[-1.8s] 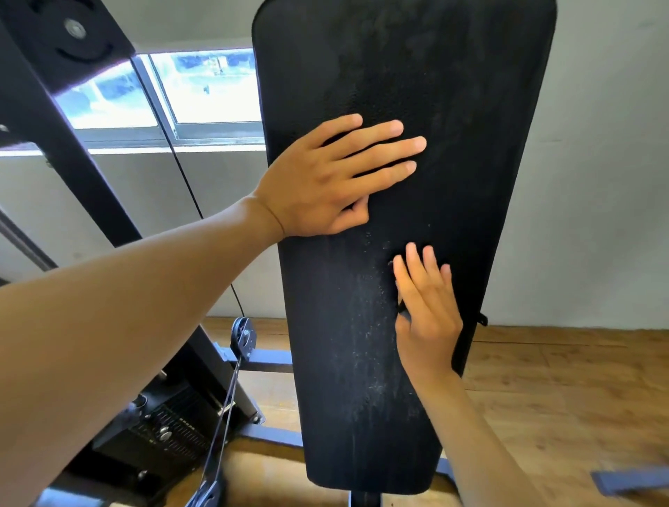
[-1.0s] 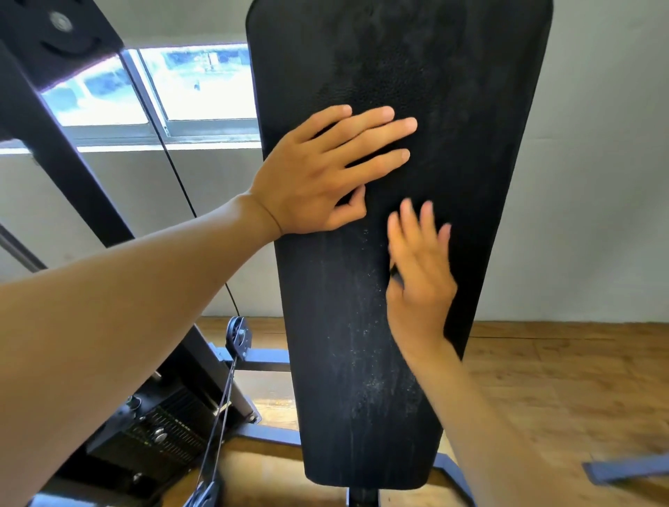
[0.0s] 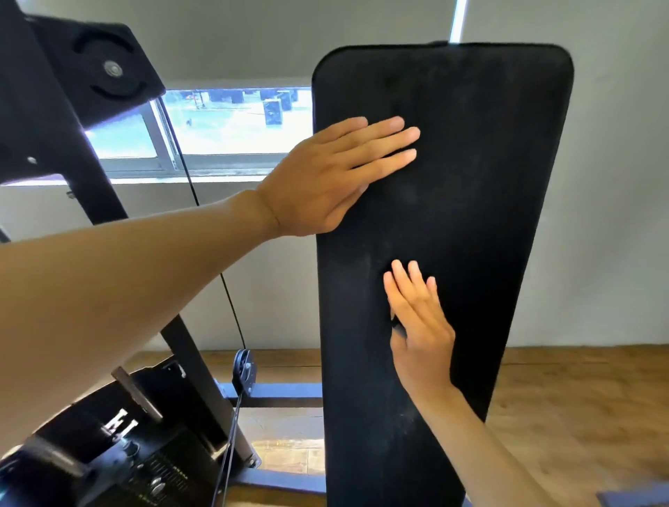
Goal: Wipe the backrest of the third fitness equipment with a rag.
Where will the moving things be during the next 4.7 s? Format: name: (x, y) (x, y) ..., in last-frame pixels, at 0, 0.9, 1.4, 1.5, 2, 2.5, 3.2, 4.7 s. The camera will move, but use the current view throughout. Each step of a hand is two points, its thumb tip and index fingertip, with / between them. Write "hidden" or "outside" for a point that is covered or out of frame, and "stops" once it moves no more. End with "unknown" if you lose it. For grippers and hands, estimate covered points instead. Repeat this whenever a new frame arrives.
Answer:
pink and gray rag: (398, 323) (382, 274) (351, 209) (344, 196) (342, 214) (377, 247) (383, 379) (426, 315)
left hand: (366, 168)/(406, 140) (336, 237)/(338, 105) (332, 246)/(340, 107) (333, 252)/(339, 104) (332, 257)/(335, 106) (341, 225)/(345, 148) (350, 240)/(338, 194) (374, 258)/(386, 215)
right hand: (403, 304)/(394, 271) (386, 258)/(378, 216) (350, 267)/(332, 231) (364, 205)/(353, 165) (365, 227)/(353, 186) (392, 259)/(384, 222) (397, 363)/(384, 334) (445, 323)/(438, 296)

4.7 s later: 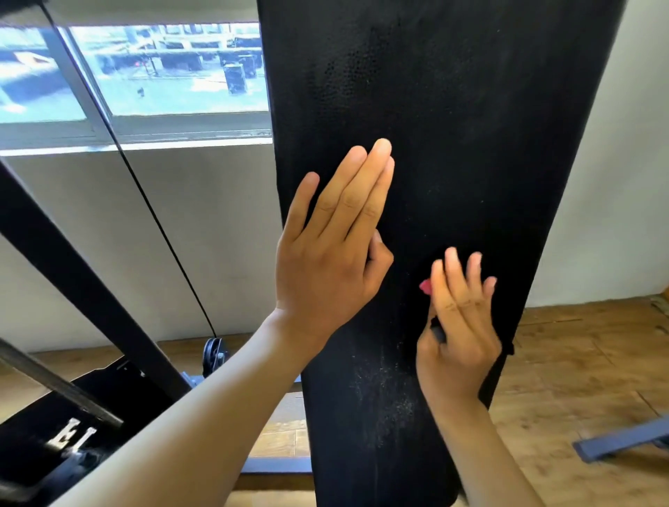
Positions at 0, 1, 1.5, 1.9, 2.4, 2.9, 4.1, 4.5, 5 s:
pink and gray rag: (429, 290) (447, 294) (460, 293) (430, 308) (394, 353) (402, 355) (449, 399) (448, 404) (447, 388)
left hand: (361, 218)/(377, 155) (361, 222)/(377, 158) (359, 221)/(374, 159) (359, 220)/(374, 159) (359, 219)/(372, 158) (356, 220)/(371, 159) (353, 223)/(368, 161) (367, 232)/(384, 173) (389, 271)/(431, 241)
right hand: (451, 297)/(442, 265) (468, 308)/(464, 274) (462, 307)/(474, 275) (434, 272)/(435, 239) (403, 318)/(403, 285) (413, 324)/(413, 290) (447, 405)/(473, 374) (446, 410)/(469, 381) (445, 395)/(472, 369)

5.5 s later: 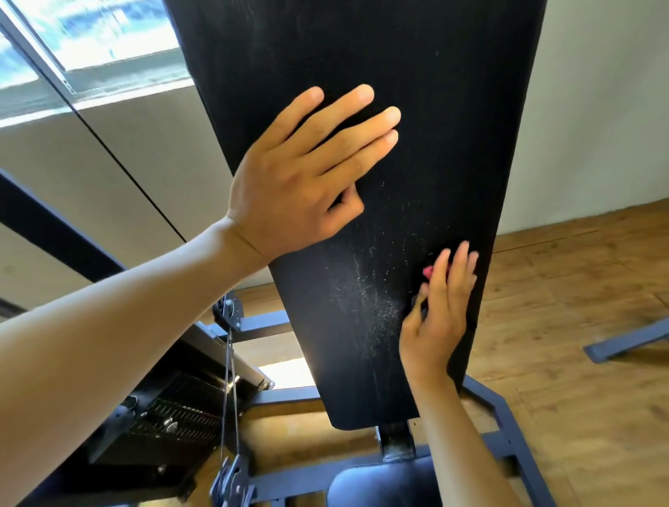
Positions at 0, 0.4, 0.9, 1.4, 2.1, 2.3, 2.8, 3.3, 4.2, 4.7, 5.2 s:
pink and gray rag: (429, 275) (408, 188) (315, 125) (319, 89) (285, 193) (297, 191) (331, 233) (329, 229) (313, 255) (371, 232) (400, 231)
left hand: (345, 160)/(385, 121) (332, 147)/(349, 87) (334, 235)/(305, 160) (397, 147)/(332, 94) (319, 217)/(262, 176) (302, 211)/(265, 175) (333, 245)/(311, 217) (328, 240)/(305, 208) (321, 263)/(289, 239) (363, 238)/(336, 212) (387, 241)/(388, 207)
right hand: (432, 282)/(452, 251) (415, 201)/(437, 145) (334, 152)/(319, 63) (370, 138)/(347, 49) (291, 155)/(217, 112) (288, 152)/(211, 111) (288, 159)/(214, 117) (286, 158)/(215, 114) (283, 153)/(214, 107) (289, 149)/(221, 109) (290, 139)/(221, 107)

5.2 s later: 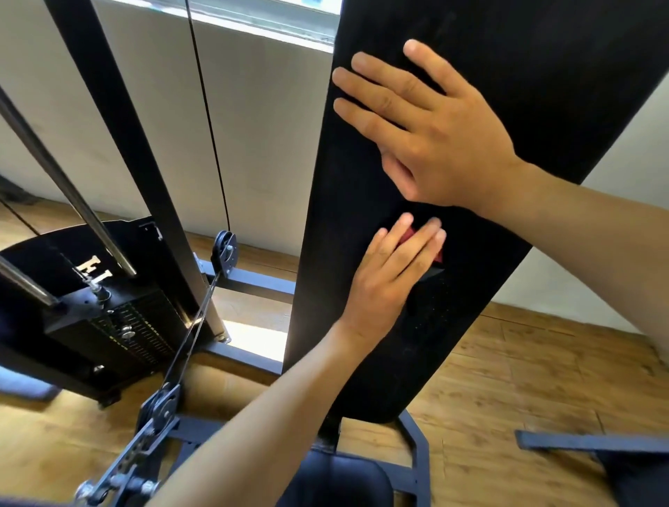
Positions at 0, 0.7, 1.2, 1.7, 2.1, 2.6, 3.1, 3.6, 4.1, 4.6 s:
pink and gray rag: (426, 249) (379, 323) (381, 328) (425, 328) hidden hidden hidden hidden hidden hidden
left hand: (411, 253)/(428, 225) (371, 329)/(371, 299) (367, 331)/(374, 305) (399, 317)/(430, 307) (424, 313)/(471, 314) (390, 343)/(444, 355) (408, 334)/(464, 341) (420, 345)/(471, 358) (420, 335)/(472, 334) (417, 334)/(461, 337)
right hand: (381, 134)/(343, 84) (380, 134)/(344, 85) (381, 132)/(345, 83) (381, 135)/(345, 88) (381, 139)/(346, 89) (416, 198)/(384, 145) (414, 196)/(382, 145) (415, 195)/(383, 145) stops

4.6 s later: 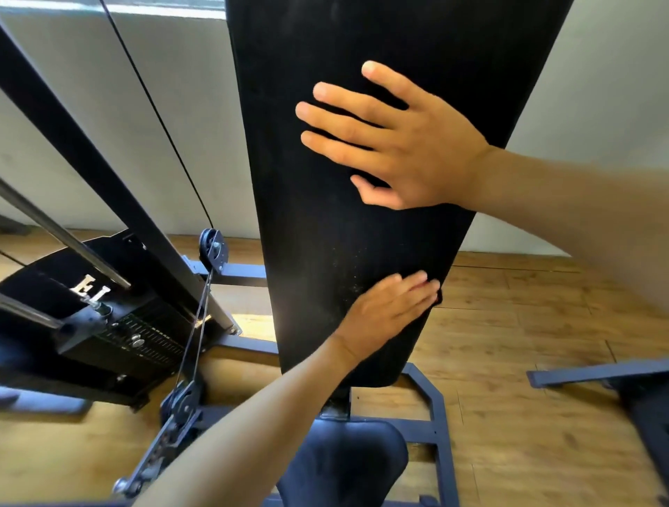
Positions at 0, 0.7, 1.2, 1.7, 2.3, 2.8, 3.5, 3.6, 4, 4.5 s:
pink and gray rag: hidden (422, 286) (401, 262) (375, 279) (301, 269) (291, 281) (277, 321) (286, 304) (289, 347) (289, 375)
left hand: (394, 300)/(436, 295) (390, 296)/(438, 290) (386, 284)/(418, 266) (365, 290)/(373, 269) (301, 282)/(291, 258) (304, 298)/(272, 273) (301, 333)/(263, 318) (309, 319)/(271, 299) (312, 350)/(275, 338) (311, 376)/(279, 368)
right hand: (354, 162)/(312, 115) (356, 164)/(314, 118) (355, 164)/(313, 116) (353, 165)/(312, 118) (352, 172)/(306, 123) (346, 204)/(297, 167) (332, 226)/(293, 195) (332, 228)/(293, 196) (332, 231)/(292, 200) (334, 241)/(293, 212)

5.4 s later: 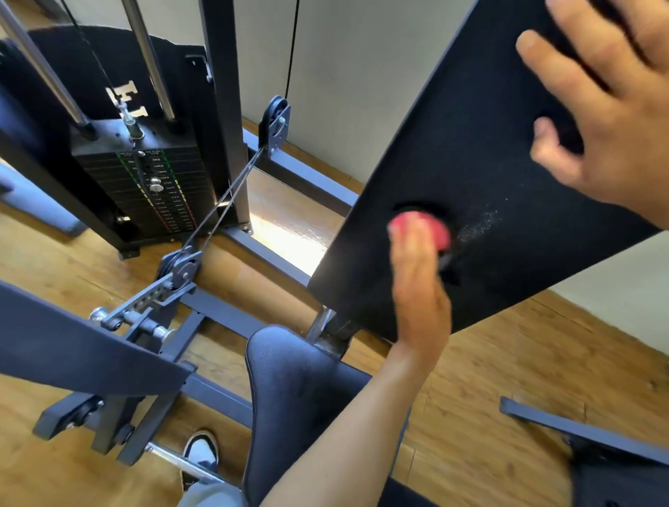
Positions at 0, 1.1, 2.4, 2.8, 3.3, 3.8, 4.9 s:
pink and gray rag: (423, 234) (429, 278) (450, 261) (520, 192) (484, 218) (481, 191) (386, 261)
left hand: (429, 264)/(413, 220) (418, 296)/(433, 258) (446, 286)/(456, 233) (497, 226)/(539, 162) (467, 250)/(498, 194) (463, 217)/(486, 158) (383, 285)/(386, 240)
right hand: (523, 141)/(503, 69) (550, 109)/(548, 21) (557, 100)/(552, 19) (565, 88)/(552, 17) (576, 90)/(553, 24) (553, 117)/(545, 34) (495, 211)/(468, 164)

